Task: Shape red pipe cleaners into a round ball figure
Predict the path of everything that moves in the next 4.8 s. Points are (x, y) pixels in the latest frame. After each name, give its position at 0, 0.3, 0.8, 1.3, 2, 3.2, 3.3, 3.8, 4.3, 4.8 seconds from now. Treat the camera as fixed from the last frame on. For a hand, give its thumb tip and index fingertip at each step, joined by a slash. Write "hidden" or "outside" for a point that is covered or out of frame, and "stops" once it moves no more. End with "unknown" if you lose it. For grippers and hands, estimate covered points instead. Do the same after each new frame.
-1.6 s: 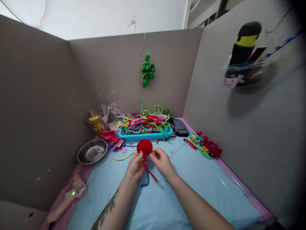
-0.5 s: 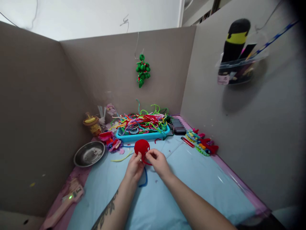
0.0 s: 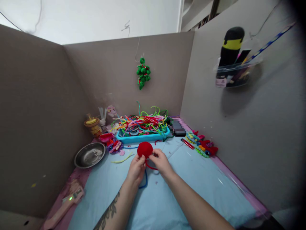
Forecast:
right hand: (149, 155)/(149, 156) (151, 155)/(152, 156) (148, 153)/(151, 157) (148, 153)/(151, 156) (150, 152)/(150, 155) (155, 147)/(155, 152) (154, 148)/(154, 148) (150, 150)/(149, 154) (151, 151)/(150, 154) (149, 153)/(148, 157)

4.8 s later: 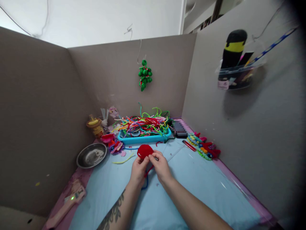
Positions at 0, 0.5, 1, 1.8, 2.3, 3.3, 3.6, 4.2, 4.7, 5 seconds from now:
red pipe cleaner ball figure: (145, 152) (144, 152) (143, 152) (146, 153) (145, 152) (143, 152) (143, 152) (140, 150) stops
small metal key ring: (157, 158) (154, 160) (156, 159) (158, 156) hidden hidden hidden (157, 149) stops
left hand: (148, 157)/(147, 153) (146, 155)/(144, 152) (144, 154)/(143, 151) (146, 155)/(146, 151) (146, 155)/(147, 153) (144, 155)/(145, 153) (144, 154)/(145, 151) (139, 151)/(139, 149) stops
right hand: (150, 155)/(150, 158) (149, 158)/(149, 159) (151, 156)/(150, 157) (151, 156)/(151, 150) (149, 157)/(145, 154) (150, 159)/(146, 154) (150, 158)/(146, 154) (147, 162)/(147, 163) (152, 158)/(150, 158) (154, 156)/(152, 155)

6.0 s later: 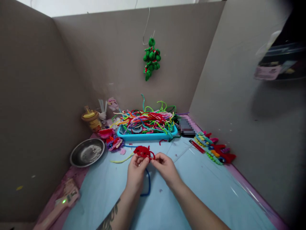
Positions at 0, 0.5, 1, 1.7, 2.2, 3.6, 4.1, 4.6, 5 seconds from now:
red pipe cleaner ball figure: (143, 153) (143, 153) (146, 154) (149, 154) (148, 154) (152, 158) (143, 151) (148, 153) (144, 154)
left hand: (148, 158)/(145, 153) (148, 157)/(146, 155) (149, 159)/(148, 157) (154, 163)/(156, 161) (151, 160)/(151, 154) (154, 166)/(155, 161) (146, 157)/(144, 154) (151, 161)/(148, 158) (149, 157)/(146, 152)
right hand: (151, 161)/(154, 163) (154, 162)/(156, 164) (153, 162)/(152, 166) (159, 158)/(155, 158) (155, 161)/(153, 164) (165, 153)/(162, 154) (160, 157)/(158, 159) (154, 160)/(153, 164) (152, 163)/(149, 166)

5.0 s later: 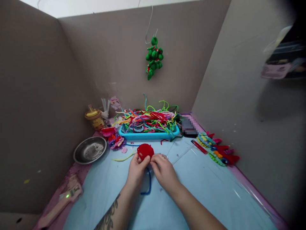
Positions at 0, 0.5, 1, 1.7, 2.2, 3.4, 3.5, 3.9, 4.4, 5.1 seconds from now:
red pipe cleaner ball figure: (145, 152) (148, 155) (146, 153) (156, 158) (155, 157) (154, 157) (151, 156) (145, 151) (149, 152) (145, 154)
left hand: (150, 156)/(147, 151) (149, 155)/(150, 152) (151, 157)/(145, 152) (154, 160)/(153, 164) (152, 158)/(154, 160) (155, 160)/(145, 149) (151, 157)/(143, 148) (144, 153)/(140, 146) (149, 156)/(142, 147) (149, 156)/(139, 144)
right hand: (153, 161)/(150, 165) (157, 158)/(155, 162) (156, 160)/(155, 163) (158, 154)/(160, 145) (156, 155)/(159, 146) (159, 151)/(160, 148) (159, 152)/(159, 148) (156, 158)/(155, 153) (156, 155)/(156, 158) (154, 156)/(153, 159)

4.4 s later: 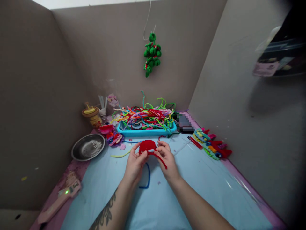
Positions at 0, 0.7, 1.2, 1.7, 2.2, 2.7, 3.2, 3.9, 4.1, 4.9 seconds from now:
red pipe cleaner ball figure: (148, 148) (143, 150) (147, 148) (146, 147) (146, 147) (147, 146) (149, 146) (154, 155) (153, 157) (150, 159)
left hand: (147, 151)/(141, 144) (147, 152)/(137, 140) (148, 152)/(136, 140) (149, 152)/(137, 141) (146, 150)/(136, 142) (151, 152)/(135, 141) (150, 152)/(137, 141) (149, 157)/(143, 140) (148, 158)/(145, 142) (150, 157)/(149, 145)
right hand: (155, 150)/(154, 153) (152, 152)/(151, 155) (153, 152)/(155, 153) (153, 151)/(157, 150) (152, 152)/(155, 151) (154, 152)/(158, 152) (154, 151)/(158, 151) (159, 157)/(154, 150) (158, 159)/(152, 151) (155, 160)/(150, 159)

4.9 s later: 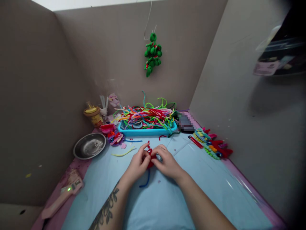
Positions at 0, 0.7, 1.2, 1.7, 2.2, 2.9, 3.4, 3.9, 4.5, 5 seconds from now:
red pipe cleaner ball figure: (151, 158) (151, 162) (152, 164) (151, 153) (152, 151) (153, 152) (153, 151) (144, 145) (145, 147) (151, 148)
bent blue pipe cleaner: (148, 177) (148, 177) (148, 177) (158, 171) (165, 180) stops
left hand: (150, 156)/(150, 144) (149, 154)/(146, 143) (150, 155)/(147, 146) (146, 150)/(142, 141) (148, 153)/(141, 139) (150, 154)/(139, 140) (153, 156)/(140, 140) (147, 150)/(131, 139) (147, 150)/(136, 139) (153, 154)/(140, 138)
right hand: (155, 159)/(151, 158) (154, 164)/(149, 161) (155, 165)/(152, 164) (155, 156)/(154, 143) (154, 151)/(155, 141) (157, 146)/(156, 144) (157, 145)/(156, 144) (149, 153)/(149, 155) (153, 153)/(152, 156) (153, 153)/(155, 141)

